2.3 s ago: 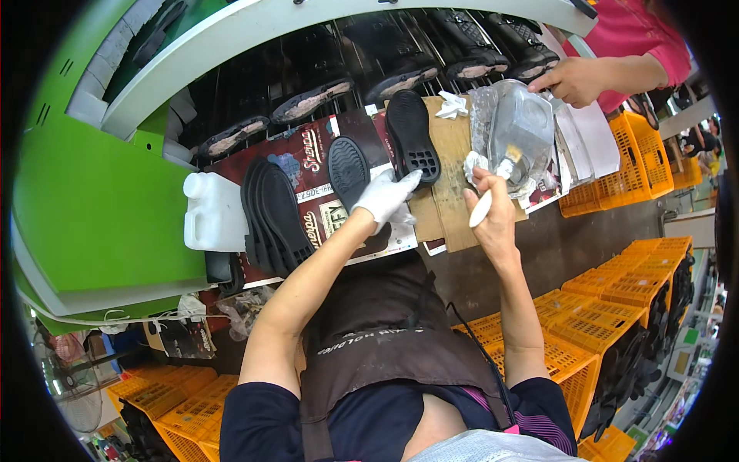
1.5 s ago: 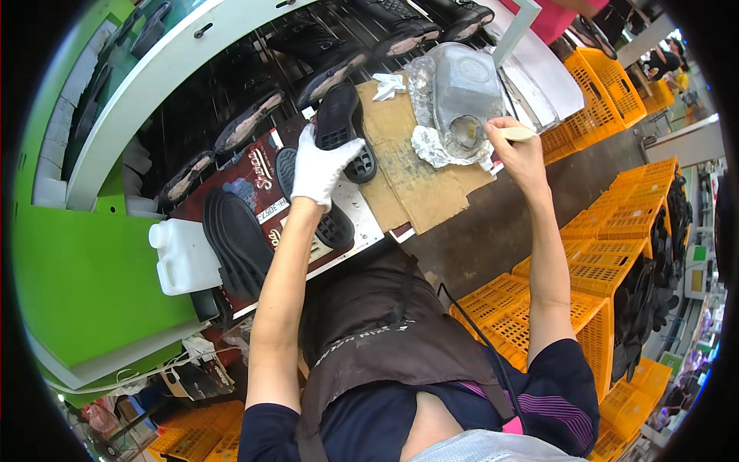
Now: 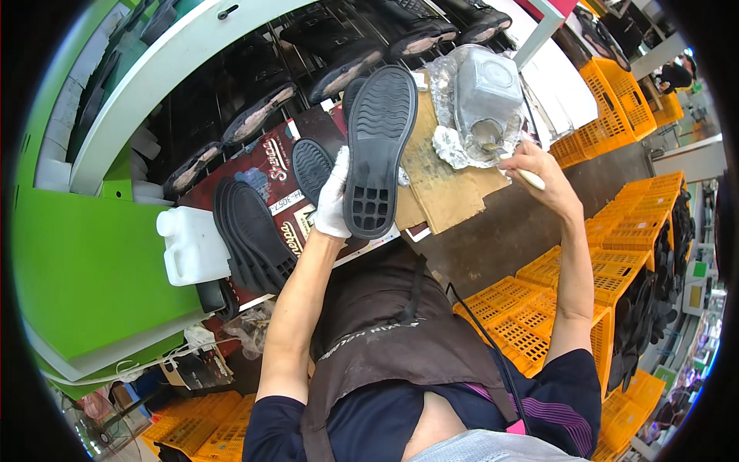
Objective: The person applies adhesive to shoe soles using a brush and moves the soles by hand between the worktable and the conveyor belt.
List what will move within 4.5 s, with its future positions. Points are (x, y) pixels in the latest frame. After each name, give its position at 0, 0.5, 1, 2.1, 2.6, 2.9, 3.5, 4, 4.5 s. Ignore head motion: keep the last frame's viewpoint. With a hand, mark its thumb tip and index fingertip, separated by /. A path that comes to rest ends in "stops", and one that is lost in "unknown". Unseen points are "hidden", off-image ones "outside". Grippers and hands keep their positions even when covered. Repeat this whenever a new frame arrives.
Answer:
white-handled glue brush: (515, 169) (521, 170) (417, 215) (422, 213) (399, 217) (408, 199) (419, 149) (422, 147) (410, 141)
black rubber shoe sole: (376, 150) (358, 170) (372, 186) (380, 190) (391, 193) (381, 197) (380, 201) (371, 199) (364, 185)
left hand: (343, 150)/(380, 144) (398, 179)/(404, 144) (408, 187)/(406, 148) (429, 207)/(427, 202) (430, 224)/(426, 219) (417, 234)/(417, 222) (381, 250)/(394, 214) (349, 222)/(385, 215) (329, 192)/(370, 185)
right hand: (511, 172)/(506, 165) (530, 171)/(524, 164) (415, 218)/(416, 206) (417, 211)/(415, 205) (389, 220)/(387, 212) (401, 196)/(398, 191) (408, 149)/(406, 142) (411, 147)/(409, 144) (399, 142)/(400, 138)

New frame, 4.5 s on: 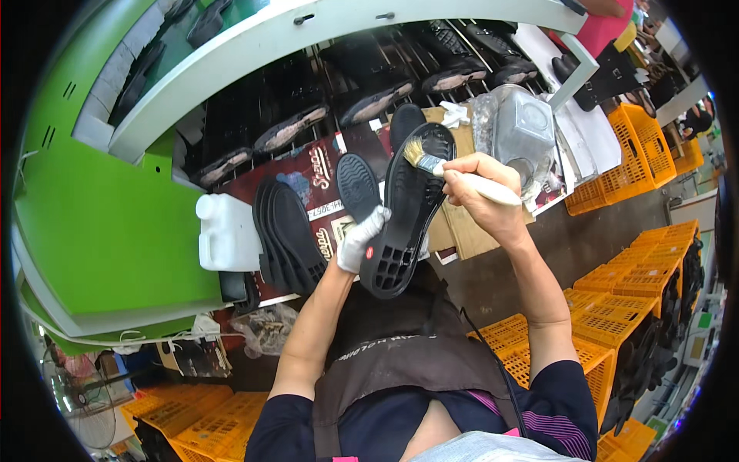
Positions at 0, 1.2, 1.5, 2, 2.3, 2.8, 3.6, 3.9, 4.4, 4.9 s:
white-handled glue brush: (457, 174) (459, 81) (468, 79) (518, 34) (483, 24) (506, 26) (550, 129) (537, 119) (526, 122) (536, 120)
black rubber shoe sole: (408, 208) (323, 147) (247, 156) (308, 69) (345, 80) (332, 89) hidden hidden hidden hidden
left hand: (377, 209)/(414, 209) (298, 144)/(319, 134) (291, 107)/(262, 98) (349, 94)/(348, 56) (385, 122)/(381, 69) (380, 132)/(381, 101) unknown
right hand: (448, 175)/(448, 171) (480, 89)/(464, 79) (477, 92)/(465, 78) (505, 40)/(482, 25) (460, 25)/(440, 20) (487, 25)/(469, 15) (551, 130)/(549, 114) (540, 125)/(544, 118) (543, 130)/(540, 125) (482, 159)/(479, 147)

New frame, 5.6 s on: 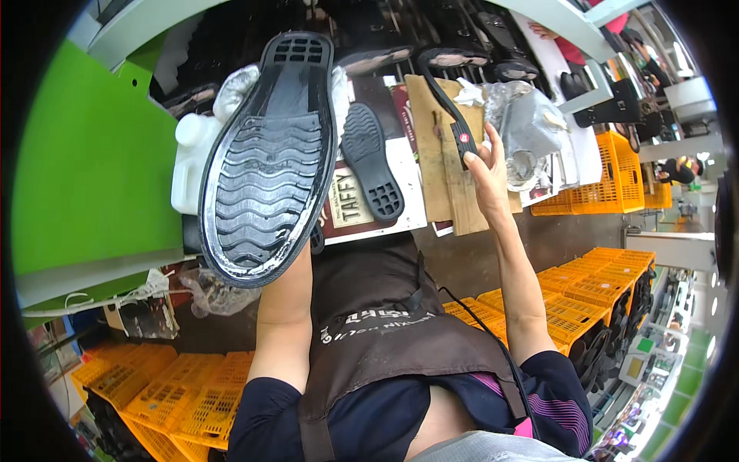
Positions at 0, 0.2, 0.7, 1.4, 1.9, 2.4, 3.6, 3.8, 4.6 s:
black rubber shoe sole: hidden hidden (302, 75) outside outside outside outside outside outside
black rubber shoe sole: (448, 110) (492, 92) (581, 26) outside outside outside hidden hidden hidden
right hand: (466, 155)/(488, 126) (542, 155)/(523, 118) (622, 102)/(585, 64) (612, 20)/outside outside outside outside outside outside

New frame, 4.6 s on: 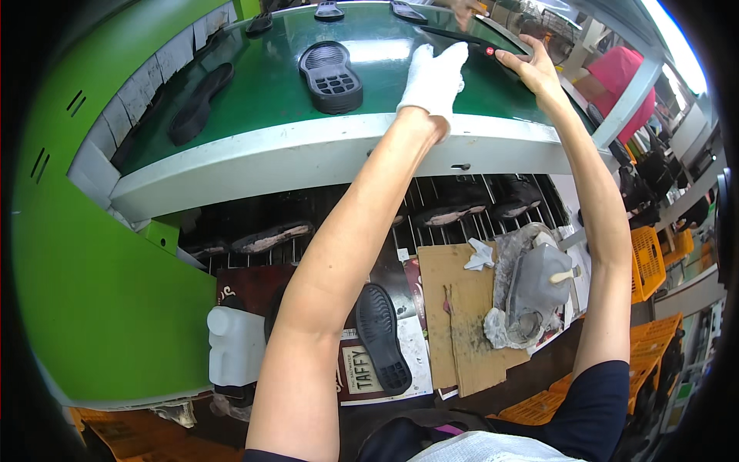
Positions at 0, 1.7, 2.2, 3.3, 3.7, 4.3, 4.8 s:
black rubber shoe sole: (476, 44) (553, 257) (452, 323) (420, 332) (420, 332) (400, 335) (441, 383)
black rubber shoe sole: hidden hidden hidden hidden (498, 316) (475, 307) (470, 355)
left hand: (463, 44)/(453, 49) (403, 98)/(419, 94) (381, 308)/(386, 288) (360, 362)/(368, 341) (452, 344)/(411, 296) (406, 339)/(352, 303) (422, 395)/(379, 362)
right hand: (496, 53)/(522, 39) (589, 285)/(589, 248) (444, 353)/(484, 319) (615, 212)/(639, 159) (505, 340)/(557, 309) (479, 323)/(529, 297) (458, 360)/(429, 334)

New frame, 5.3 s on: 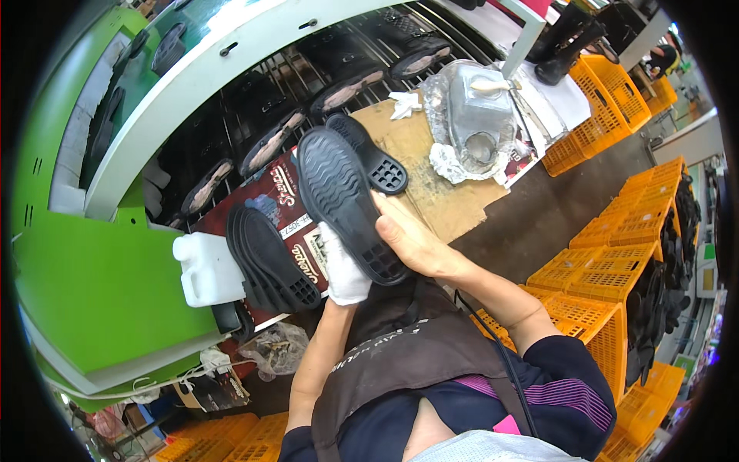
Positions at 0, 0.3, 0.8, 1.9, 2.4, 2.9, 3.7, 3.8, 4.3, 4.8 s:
white-handled glue brush: (492, 85) (492, 85) (487, 80) (424, 203) (368, 246) (368, 214) (375, 229) (374, 240) (376, 258) (371, 256)
black rubber shoe sole: (349, 204) (349, 205) (344, 203) (330, 225) (346, 222) (362, 232) (335, 231) (326, 231) (321, 237) (339, 258)
left hand: (325, 225)/(351, 195) (310, 214)/(367, 196) (323, 198)/(378, 192) (395, 211)/(374, 179) (385, 226)/(385, 229) (411, 258)/(399, 242) (310, 232)/(353, 221) (302, 228)/(347, 215) (307, 207)/(345, 192) (350, 225)/(369, 217)
right hand: (381, 223)/(369, 192) (496, 95)/(490, 82) (502, 79)/(500, 77) (421, 206)/(416, 196) (363, 250)/(358, 240) (362, 219)/(355, 213) (369, 237)/(363, 236) (368, 247)/(362, 246) (369, 265)/(364, 263) (382, 257)/(379, 257)

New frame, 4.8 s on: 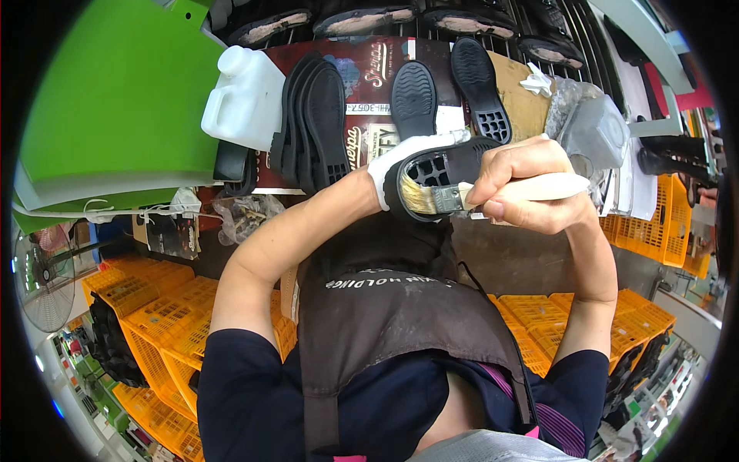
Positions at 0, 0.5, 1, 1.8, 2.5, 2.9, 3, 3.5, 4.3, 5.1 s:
white-handled glue brush: (487, 194) (498, 177) (557, 161) (536, 141) (504, 193) (595, 164) (615, 191) (678, 193) (672, 173) (675, 155)
black rubber shoe sole: (456, 171) (453, 180) (435, 145) (431, 160) (436, 133) (598, 50) (653, 85) (711, 157) (698, 129) (675, 76)
left hand: (451, 144)/(479, 151) (453, 163)/(477, 169) (420, 102)/(452, 119) (409, 112)/(448, 134) (416, 108)/(451, 126) (598, 141)/outside (640, 173)/outside (517, 127)/(509, 84) (497, 109)/(487, 70) outside
right hand: (493, 202)/(491, 200) (506, 191)/(489, 193) (556, 180)/(543, 172) (530, 153)/(526, 138) (503, 191)/(495, 176) (555, 169)/(587, 131) (582, 169)/(612, 141) (673, 161)/(682, 179) (661, 143)/(674, 157) (658, 129)/(674, 139)

